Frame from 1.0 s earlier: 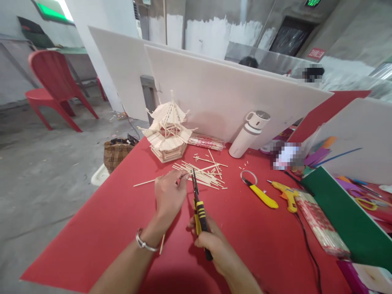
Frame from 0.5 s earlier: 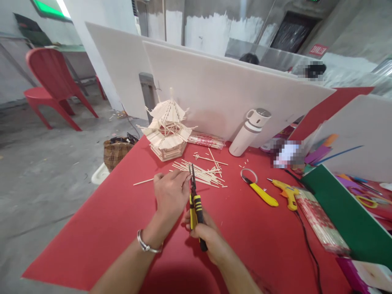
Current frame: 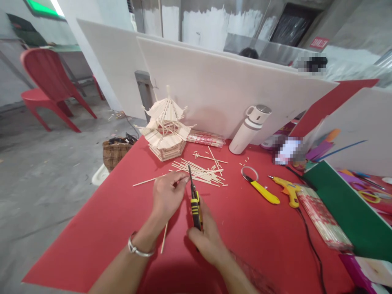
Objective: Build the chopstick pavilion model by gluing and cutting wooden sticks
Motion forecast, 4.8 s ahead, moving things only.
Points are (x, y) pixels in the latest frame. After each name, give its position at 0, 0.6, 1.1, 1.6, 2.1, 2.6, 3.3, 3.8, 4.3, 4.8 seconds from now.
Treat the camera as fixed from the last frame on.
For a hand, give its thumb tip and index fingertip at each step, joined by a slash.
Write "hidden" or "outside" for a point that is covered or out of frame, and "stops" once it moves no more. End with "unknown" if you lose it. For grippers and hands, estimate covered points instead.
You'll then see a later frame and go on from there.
yellow and black snips: (195, 206) (197, 204) (197, 205) (198, 205) (199, 206) (201, 208) (204, 207) (205, 208) stops
wooden stick: (187, 179) (191, 181) (192, 183) (196, 183) (197, 184) (199, 186) (202, 185) (203, 188) stops
left hand: (186, 177)/(190, 181) (186, 181)/(191, 182) (186, 183)/(188, 188) (188, 184)/(190, 186) (190, 184)/(190, 194) (192, 185)/(190, 197) (193, 186)/(190, 198) (196, 189)/(191, 200) (197, 188)/(196, 195) (198, 192)/(196, 200)
right hand: (194, 232)/(192, 200) (198, 229)/(206, 192) (199, 231)/(204, 193) (199, 232)/(203, 196) (200, 231)/(206, 195) (203, 232)/(204, 198) (206, 230)/(206, 197) (209, 230)/(210, 194) (210, 230)/(211, 195) (211, 233)/(211, 195)

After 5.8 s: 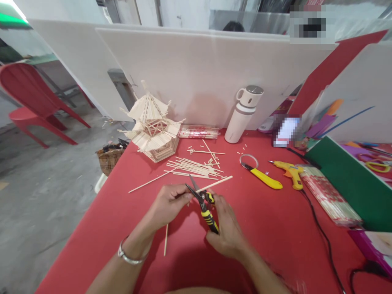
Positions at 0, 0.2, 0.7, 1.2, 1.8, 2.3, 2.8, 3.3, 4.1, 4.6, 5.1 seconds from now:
yellow and black snips: (206, 208) (206, 207) (208, 208) (209, 205) (207, 206) (207, 206) (206, 207) (207, 207) (211, 212) (223, 213) (220, 209)
wooden stick: (199, 190) (199, 188) (199, 192) (198, 190) (197, 188) (197, 189) (197, 188) (196, 188) (172, 172) (203, 187) (192, 184)
left hand: (193, 195)/(192, 204) (193, 192)/(190, 202) (198, 199)/(191, 205) (197, 195)/(193, 203) (193, 194)/(193, 201) (193, 193)/(192, 203) (193, 192)/(194, 200) (191, 193)/(190, 202) (175, 178)/(177, 181) (199, 190)/(202, 190) (188, 186)/(192, 190)
right hand: (213, 231)/(209, 193) (213, 230)/(208, 194) (217, 228)/(210, 190) (218, 225)/(210, 188) (215, 228)/(210, 189) (214, 230)/(209, 195) (213, 234)/(209, 196) (214, 233)/(209, 195) (222, 234)/(215, 198) (215, 191)/(209, 182) (216, 222)/(223, 196)

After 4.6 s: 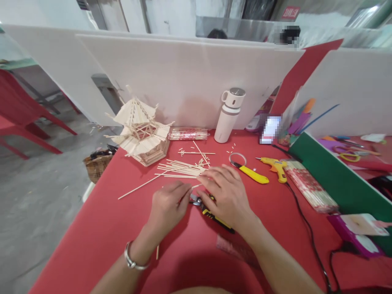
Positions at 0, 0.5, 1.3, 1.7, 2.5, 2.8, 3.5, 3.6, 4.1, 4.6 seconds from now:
yellow and black snips: (211, 211) (210, 208) (219, 215) (209, 230) (206, 224) (204, 224) (212, 217) (211, 225) (260, 214) (260, 218)
wooden stick: (192, 188) (183, 186) (177, 182) (181, 184) (186, 192) (185, 191) (169, 193) (167, 191) (146, 207) (148, 207)
short wooden stick piece: hidden hidden hidden hidden hidden hidden (213, 187) (213, 187) (213, 187) (192, 198)
left hand: (188, 191)/(191, 191) (178, 188)/(182, 192) (173, 186)/(177, 189) (179, 187)/(178, 198) (184, 191)/(183, 203) (184, 190)/(182, 202) (180, 186)/(181, 190) (177, 185)/(178, 188) (155, 202)/(158, 203) (153, 204)/(154, 207)
right hand: (203, 190)/(198, 182) (208, 221)/(214, 196) (216, 227)/(213, 205) (214, 258)/(198, 213) (211, 238)/(195, 222) (204, 240)/(192, 220) (223, 214)/(201, 221) (227, 219)/(200, 231) (260, 222)/(262, 202) (199, 194)/(200, 197)

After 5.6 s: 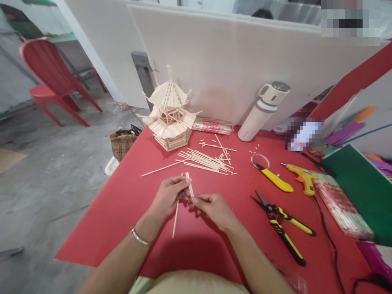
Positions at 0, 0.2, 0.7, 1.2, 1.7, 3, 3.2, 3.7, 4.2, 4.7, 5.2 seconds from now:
wooden stick: (189, 185) (190, 186) (189, 187) (165, 187) (166, 190) (169, 188) (169, 187) (166, 190) (167, 194) (167, 190) (167, 190)
left hand: (194, 181)/(190, 186) (195, 181)/(190, 185) (194, 181)/(190, 187) (170, 185)/(172, 189) (170, 187)/(175, 191) (170, 189)/(175, 193) (168, 188)/(171, 189) (168, 188)/(169, 192) (167, 191)/(168, 196) (167, 189)/(169, 195) (168, 189)/(168, 193)
right hand: (190, 198)/(189, 207) (193, 197)/(190, 206) (190, 198)/(189, 206) (205, 194)/(200, 196) (201, 193)/(193, 192) (203, 190)/(195, 188) (197, 192)/(194, 189) (195, 192)/(196, 195) stops

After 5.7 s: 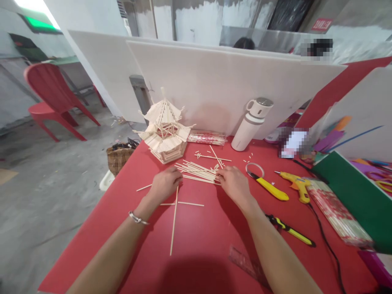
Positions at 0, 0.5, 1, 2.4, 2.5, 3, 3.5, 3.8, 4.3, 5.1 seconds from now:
long wooden stick: hidden (198, 165) (216, 187) (232, 226) (239, 228) (246, 227) (230, 245) (230, 244) (233, 242) (234, 241)
clear plastic ruler: (252, 266) (252, 266) (261, 272) (231, 246) (234, 241) (239, 240) (238, 236) stops
left hand: (180, 178)/(181, 182) (192, 169)/(192, 173) (197, 198)/(197, 202) (227, 256)/(226, 241) (231, 246)/(228, 230) (236, 258)/(239, 246) (229, 256)/(235, 245) (228, 255)/(234, 243) (230, 254)/(236, 237) (230, 252)/(236, 234)
right hand: (220, 176)/(217, 178) (228, 185)/(226, 186) (247, 229)/(243, 226) (241, 245)/(239, 241) (245, 243)/(243, 240) (256, 248)/(254, 246) (239, 260)/(240, 248) (243, 259)/(248, 253) (246, 263)/(245, 250) (247, 264)/(246, 250)

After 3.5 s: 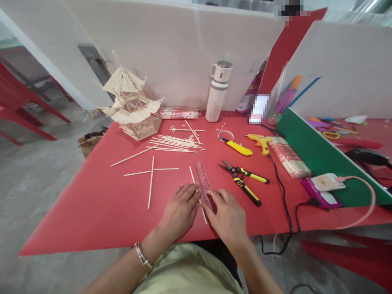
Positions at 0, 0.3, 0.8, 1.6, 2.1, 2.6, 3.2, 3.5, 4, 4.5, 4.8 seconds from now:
right hand: (205, 203)/(207, 196) (210, 203)/(215, 199) (212, 205)/(213, 197) (211, 205)/(212, 197) (212, 205)/(213, 197) (218, 202)/(213, 197) (217, 203)/(213, 197) (217, 204)/(213, 197) (218, 204)/(213, 197) (218, 204)/(213, 197) (213, 205)/(210, 198)

